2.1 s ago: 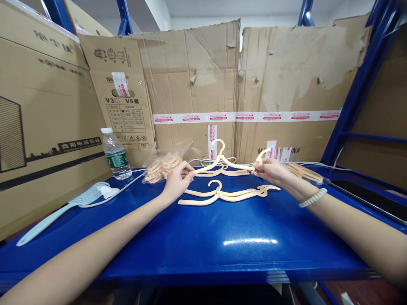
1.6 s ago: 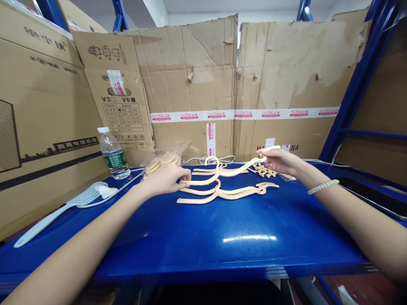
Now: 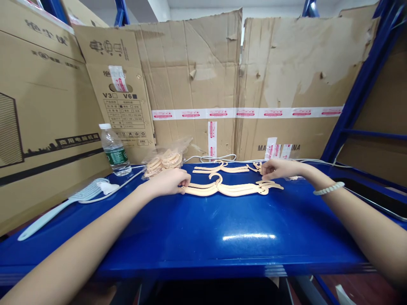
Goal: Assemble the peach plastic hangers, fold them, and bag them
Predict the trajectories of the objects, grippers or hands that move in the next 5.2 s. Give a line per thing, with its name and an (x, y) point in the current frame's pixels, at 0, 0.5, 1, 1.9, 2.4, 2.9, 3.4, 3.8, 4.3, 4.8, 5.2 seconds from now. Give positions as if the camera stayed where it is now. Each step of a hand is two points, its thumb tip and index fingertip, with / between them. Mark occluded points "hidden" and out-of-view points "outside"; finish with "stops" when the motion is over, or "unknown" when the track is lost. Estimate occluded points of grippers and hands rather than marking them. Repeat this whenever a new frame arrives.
peach plastic hanger: (221, 169) (221, 169) (221, 169) (221, 169) (221, 169) (221, 169) (221, 169) (221, 169) (221, 170) (221, 168) (221, 157)
left hand: (183, 190)/(184, 188) (183, 191)/(183, 189) (188, 193)/(185, 191) (187, 194)/(185, 190) (190, 181)/(188, 181) (189, 180)/(190, 180) (190, 180)/(190, 180) (192, 181)/(195, 176) (194, 182)/(199, 173) (194, 181)/(198, 173) (196, 171)/(198, 161)
right hand: (261, 181)/(267, 179) (257, 168)/(263, 169) (252, 202)/(242, 187) (248, 178)/(250, 178) (253, 166)/(257, 170) (253, 168)/(256, 171) (252, 170)/(252, 172) (251, 171)/(246, 169) (247, 173)/(241, 170) (246, 173)/(244, 175) (246, 166)/(249, 168)

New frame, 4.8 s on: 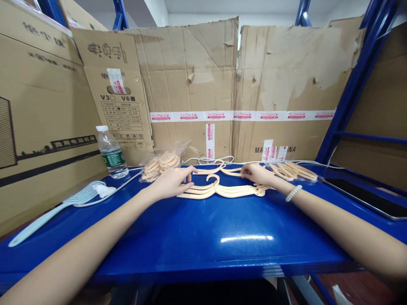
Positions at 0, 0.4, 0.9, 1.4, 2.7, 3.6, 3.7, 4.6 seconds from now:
peach plastic hanger: (219, 170) (219, 159) (211, 167) (211, 166) (210, 165) (213, 168) (213, 168) (211, 164)
small peach plastic hook clip: hidden hidden hidden (253, 170) (258, 156) (251, 162) (252, 161) (256, 157)
left hand: (192, 183)/(197, 175) (194, 173)/(196, 163) (193, 174)/(200, 174) (195, 174)/(200, 175) (195, 175)/(199, 174) (198, 176)/(203, 174) stops
right hand: (243, 175)/(242, 177) (244, 168)/(246, 170) (251, 159)/(251, 160) (257, 174)/(257, 175) (250, 167)/(248, 158) (244, 173)/(248, 170) (244, 173)/(248, 171) (244, 170)/(250, 165)

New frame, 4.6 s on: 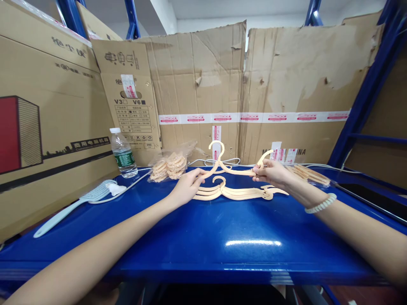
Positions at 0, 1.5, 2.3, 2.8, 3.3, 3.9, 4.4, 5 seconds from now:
peach plastic hanger: (218, 166) (222, 199) (222, 198) (224, 198) stops
small peach plastic hook clip: (263, 159) (273, 197) (271, 198) (273, 198) stops
left hand: (203, 177)/(209, 176) (195, 204)/(197, 203) (191, 201)/(193, 197) (192, 198)/(193, 193) (195, 201)/(193, 196) (195, 197)/(194, 194) (195, 197)/(196, 192) (191, 190)/(196, 192)
right hand: (251, 172)/(257, 168) (278, 200)/(274, 196) (276, 200)/(276, 196) (279, 199)/(279, 195) (280, 199)/(281, 194) (279, 196)/(280, 192) (265, 177)/(268, 177) (268, 167)/(267, 170)

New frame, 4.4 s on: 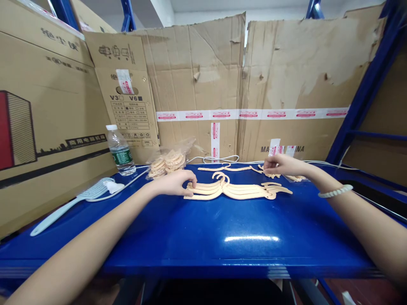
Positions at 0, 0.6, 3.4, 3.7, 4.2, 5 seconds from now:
peach plastic hanger: (225, 168) (225, 168) hidden (222, 161) (217, 167) (217, 175)
small peach plastic hook clip: hidden hidden (259, 167) (270, 151) (266, 153) (264, 169)
right hand: (264, 173)/(267, 174) (266, 164)/(266, 167) (263, 171)/(264, 172) (264, 157)/(270, 159) (256, 164)/(258, 160) (259, 178)/(261, 179)

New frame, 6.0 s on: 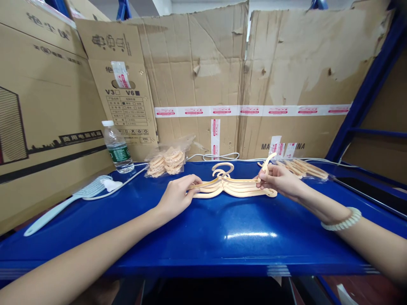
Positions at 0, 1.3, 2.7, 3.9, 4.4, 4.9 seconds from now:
peach plastic hanger: (224, 187) (224, 187) (224, 186) (226, 179) stops
peach plastic hanger: (225, 184) (225, 184) (225, 183) (227, 176) stops
peach plastic hanger: (225, 181) (225, 181) (225, 181) (227, 173) (226, 170) (226, 170)
peach plastic hanger: (224, 191) (224, 191) (225, 188) (227, 180) (227, 176) (227, 176)
peach plastic hanger: (222, 179) (225, 196) (224, 190) (226, 182) stops
small peach plastic hook clip: (266, 166) (276, 193) (275, 193) (281, 184) (274, 180) (274, 180)
left hand: (197, 187)/(202, 185) (195, 198)/(196, 203) (193, 192)/(193, 194) (213, 185)/(210, 174) stops
right hand: (254, 177)/(262, 177) (281, 192)/(281, 191) (266, 181)/(267, 181) (237, 187)/(235, 174) (254, 160)/(260, 158) (259, 169)/(260, 166)

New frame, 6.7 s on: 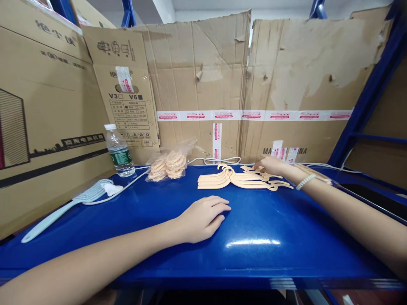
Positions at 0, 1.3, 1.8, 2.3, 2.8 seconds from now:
peach plastic hanger: (230, 183) (229, 182) (231, 182) (238, 179) (248, 175)
small peach plastic hook clip: (275, 186) (275, 186) (275, 186) (291, 192) hidden
small peach plastic hook clip: hidden (204, 185) (194, 181) (189, 182) (192, 179)
left hand: (223, 217)/(232, 212) (212, 184)/(209, 189) (203, 182)/(200, 186) (203, 178)/(200, 184) (208, 181)/(202, 183)

